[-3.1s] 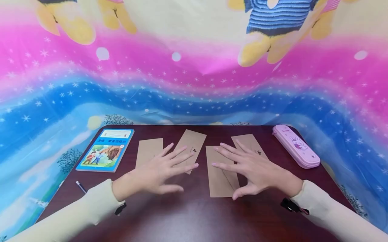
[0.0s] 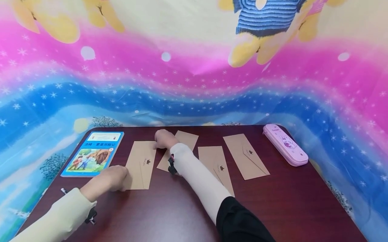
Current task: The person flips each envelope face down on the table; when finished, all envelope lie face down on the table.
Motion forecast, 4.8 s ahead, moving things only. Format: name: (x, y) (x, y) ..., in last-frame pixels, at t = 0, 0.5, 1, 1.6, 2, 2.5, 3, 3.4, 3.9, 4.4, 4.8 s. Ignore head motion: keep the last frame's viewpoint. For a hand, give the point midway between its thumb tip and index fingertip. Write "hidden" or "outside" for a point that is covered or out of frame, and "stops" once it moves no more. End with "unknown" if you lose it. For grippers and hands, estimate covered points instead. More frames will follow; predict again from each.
brown paper envelope: (140, 164) (141, 164) (141, 162) (142, 160) (143, 158) (144, 156) (145, 156) stops
right hand: (158, 146) (158, 144) (157, 139) (156, 136) (154, 132) (150, 129) (149, 129) (148, 130) (149, 132) (151, 141) (153, 143)

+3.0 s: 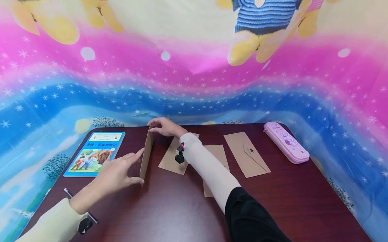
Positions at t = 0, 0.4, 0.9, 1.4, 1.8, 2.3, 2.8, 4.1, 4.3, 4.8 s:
brown paper envelope: (147, 155) (147, 156) (147, 155) (148, 155) (148, 154) (145, 151) (143, 148) (142, 152) (141, 152) (140, 159)
left hand: (146, 167) (147, 170) (146, 171) (145, 172) (146, 171) (141, 167) (135, 162) (130, 171) (129, 175) (123, 183)
right hand: (149, 128) (149, 129) (150, 132) (152, 141) (154, 143) (154, 140) (158, 133) (160, 130) (159, 130) (160, 138)

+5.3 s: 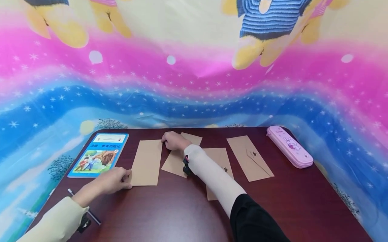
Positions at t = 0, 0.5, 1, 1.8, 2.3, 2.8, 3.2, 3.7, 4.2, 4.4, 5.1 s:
left hand: (130, 188) (131, 187) (131, 187) (167, 170) (169, 177) (169, 174) (169, 174) (169, 175) (175, 171) (177, 173) (182, 166)
right hand: (164, 142) (165, 144) (166, 144) (196, 136) (201, 140) (203, 140) (202, 136) (202, 138) (198, 130) (195, 128) (187, 126)

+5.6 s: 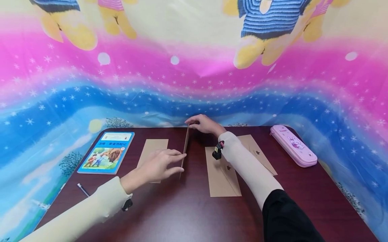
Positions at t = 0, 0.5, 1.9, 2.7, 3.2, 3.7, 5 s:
brown paper envelope: (185, 150) (184, 150) (183, 148) (184, 152) (180, 159) stops
left hand: (187, 164) (186, 164) (174, 161) (173, 169) (170, 178) (177, 177) (211, 194)
right hand: (189, 125) (188, 136) (197, 129) (196, 131) (191, 140) (193, 141) (229, 151)

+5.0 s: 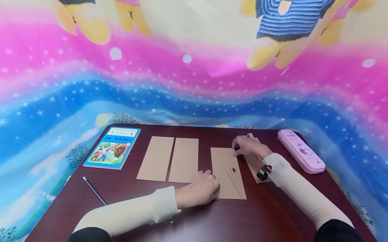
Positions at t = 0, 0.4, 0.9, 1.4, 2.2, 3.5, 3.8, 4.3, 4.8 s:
brown paper envelope: (227, 172) (228, 172) (228, 172) (228, 169) (224, 166) (220, 162) stops
left hand: (216, 196) (213, 195) (217, 198) (217, 194) (220, 188) (229, 180) stops
right hand: (235, 153) (235, 146) (236, 148) (235, 143) (227, 138) (222, 136) (221, 136) (220, 144) (220, 147)

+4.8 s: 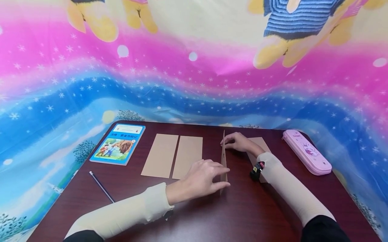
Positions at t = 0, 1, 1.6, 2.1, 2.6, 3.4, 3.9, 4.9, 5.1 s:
brown paper envelope: (263, 160) (263, 160) (263, 160) (263, 160) (263, 160) (256, 164) stops
left hand: (232, 178) (216, 175) (211, 179) (209, 181) (217, 183) (238, 185) (249, 188) (249, 184) (247, 183)
right hand: (225, 146) (235, 134) (229, 139) (228, 142) (260, 138) (263, 146) (262, 146) (264, 142) (264, 142)

